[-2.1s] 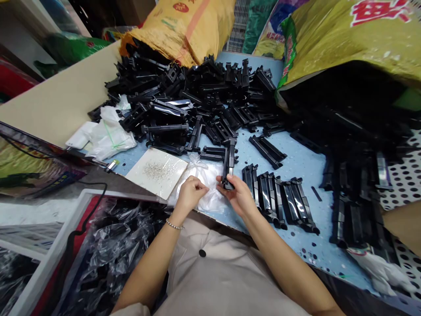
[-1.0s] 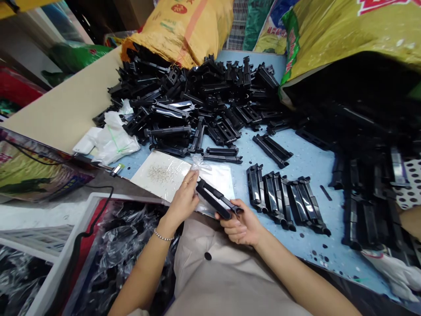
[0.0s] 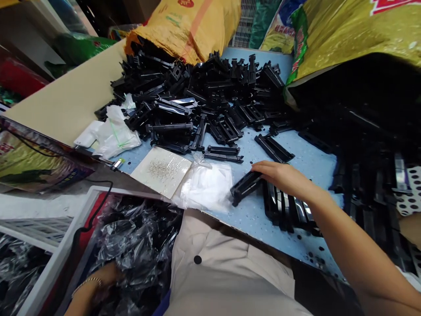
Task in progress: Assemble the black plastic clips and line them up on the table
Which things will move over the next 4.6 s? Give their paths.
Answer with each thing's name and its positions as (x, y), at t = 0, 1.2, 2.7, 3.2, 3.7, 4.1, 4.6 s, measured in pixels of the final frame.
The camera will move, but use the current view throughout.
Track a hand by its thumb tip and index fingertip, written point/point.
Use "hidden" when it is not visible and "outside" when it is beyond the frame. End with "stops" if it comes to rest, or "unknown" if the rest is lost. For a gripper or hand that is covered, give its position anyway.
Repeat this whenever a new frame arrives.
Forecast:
black plastic clip: (247, 186) (233, 165) hidden hidden hidden hidden hidden
black plastic clip: (270, 200) (270, 200) (276, 202) (257, 172) (253, 167) (249, 168) (239, 168)
left hand: (137, 268)/(127, 275) (204, 186)/(208, 187) unknown
right hand: (263, 174)/(249, 172) (228, 175)/(226, 176) (277, 187)/(259, 184) (262, 184)/(255, 178) (250, 179)/(243, 182) (246, 180)/(241, 182) (235, 178)/(234, 181)

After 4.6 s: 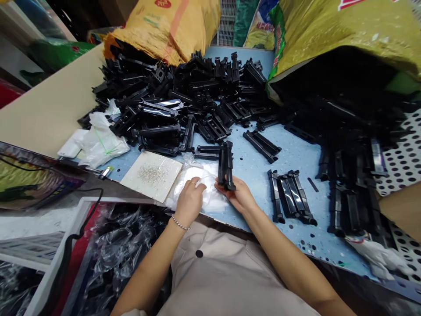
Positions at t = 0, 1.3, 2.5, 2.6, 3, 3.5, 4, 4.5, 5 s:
black plastic clip: (276, 196) (272, 197) (228, 167) (231, 167) (236, 168) (243, 172) (221, 190) (137, 242) hidden
black plastic clip: (297, 197) (297, 197) (297, 197) (297, 197) (297, 197) (297, 197) (297, 197) (299, 188) (274, 190)
small clear plastic bag: hidden (207, 184) (211, 184) (212, 184) (212, 185) (212, 184) (212, 180) (137, 235) hidden
left hand: (198, 192)/(207, 187) (164, 250)/(155, 261) (201, 189)/(210, 184) (204, 189)/(211, 180) (214, 187)/(216, 184) (201, 188)/(209, 181) (217, 213)/(234, 192) (142, 255)/(143, 250) unknown
right hand: (225, 176)/(224, 179) (282, 202)/(278, 186) (226, 177)/(226, 175) (229, 176)/(229, 175) (233, 175)/(232, 176) (239, 184)/(233, 184) (223, 197)/(221, 201) (280, 187)/(280, 177) (279, 198)/(275, 194)

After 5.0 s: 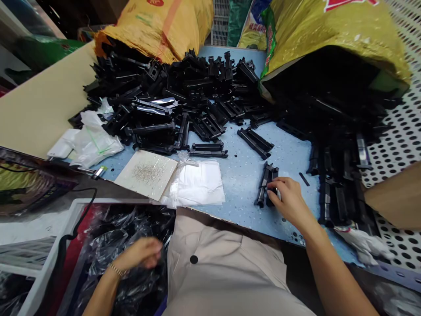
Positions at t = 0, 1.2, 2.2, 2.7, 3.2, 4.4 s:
black plastic clip: (266, 184) (231, 157) (240, 158) (239, 160) (238, 161) (217, 163)
right hand: (272, 193)/(268, 190) (230, 173)/(231, 174) (240, 174)/(240, 176) (241, 174)/(241, 177) (240, 175)/(240, 178) (225, 179)/(224, 177)

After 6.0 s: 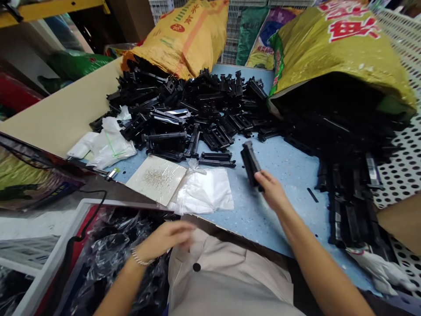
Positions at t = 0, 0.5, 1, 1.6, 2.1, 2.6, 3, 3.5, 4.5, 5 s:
black plastic clip: (251, 166) (260, 198) (247, 183) (272, 213) (272, 213) (272, 213) (272, 213) (272, 213) (299, 225) (328, 209)
black plastic clip: (217, 159) (217, 159) (217, 159) (228, 172) (249, 187) (245, 186) (260, 205) (260, 205) (281, 217) (293, 213)
black plastic clip: hidden (226, 134) (226, 134) (226, 134) (226, 134) (226, 134) (229, 139) (253, 190) (261, 210) (258, 210)
black plastic clip: hidden hidden hidden hidden hidden hidden hidden (230, 152) (230, 152) (231, 169)
left hand: (194, 232)/(196, 227) (257, 192)/(250, 180) (244, 181)/(244, 176) (232, 173)/(227, 163) (254, 179)/(254, 168) (244, 180)/(244, 179) (246, 185)/(245, 176) (258, 179)/(258, 172) (252, 200)/(254, 182) (225, 175)/(224, 168)
right hand: (252, 175)/(251, 170) (264, 181)/(262, 188) (255, 181)/(253, 193) (238, 179)/(237, 169) (261, 172)/(257, 179) (244, 160)/(243, 169) (238, 141)/(237, 144) (261, 171)/(258, 171) (274, 197)/(280, 198) (232, 165)/(230, 175)

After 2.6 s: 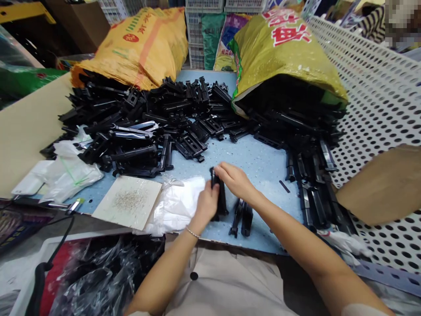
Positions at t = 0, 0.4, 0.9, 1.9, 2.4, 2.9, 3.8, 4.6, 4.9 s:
black plastic clip: (242, 218) (242, 218) (242, 218) (270, 224) (268, 212) stops
black plastic clip: (219, 193) (235, 210) (235, 210) (255, 218) (250, 224) stops
black plastic clip: (191, 144) (198, 148) (221, 200) (238, 214) (237, 206) stops
black plastic clip: hidden hidden (201, 161) (201, 161) (201, 180) (218, 206) (223, 196) stops
black plastic clip: (241, 131) (241, 131) (241, 131) (241, 131) (241, 131) (241, 131) (240, 131) (222, 202) (211, 201)
left hand: (218, 186)/(220, 185) (221, 191)/(220, 182) (227, 187)/(227, 179) (230, 204)/(230, 186) (195, 189)/(196, 179) (222, 194)/(222, 197) (218, 201)/(213, 185) (226, 191)/(227, 196) (208, 188)/(217, 192)
right hand: (214, 169)/(215, 177) (209, 148)/(209, 151) (228, 178)/(229, 177) (249, 198)/(255, 197) (203, 175)/(204, 185) (225, 174)/(227, 181) (233, 136)/(233, 131) (235, 175)/(233, 190) (219, 223)/(220, 226)

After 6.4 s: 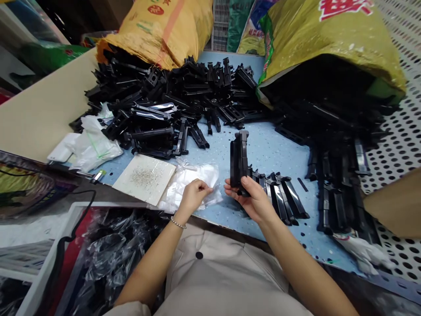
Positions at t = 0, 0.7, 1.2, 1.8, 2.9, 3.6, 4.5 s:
black plastic clip: (241, 183) (241, 183) (241, 183) (241, 183) (241, 183) (241, 183) (231, 171)
black plastic clip: (239, 162) (219, 159) (222, 161) (216, 161) (221, 187) (206, 195) hidden
left hand: (210, 190)/(207, 193) (205, 189)/(199, 187) (206, 192)/(204, 196) (206, 195)/(200, 197) (192, 194)/(200, 179) (200, 215)/(212, 193) (141, 275)/(137, 280)
right hand: (242, 178)/(234, 180) (224, 170)/(219, 174) (227, 172)/(222, 176) (221, 170)/(216, 175) (232, 196)/(218, 208) (216, 198)/(210, 213) (247, 171)/(240, 164)

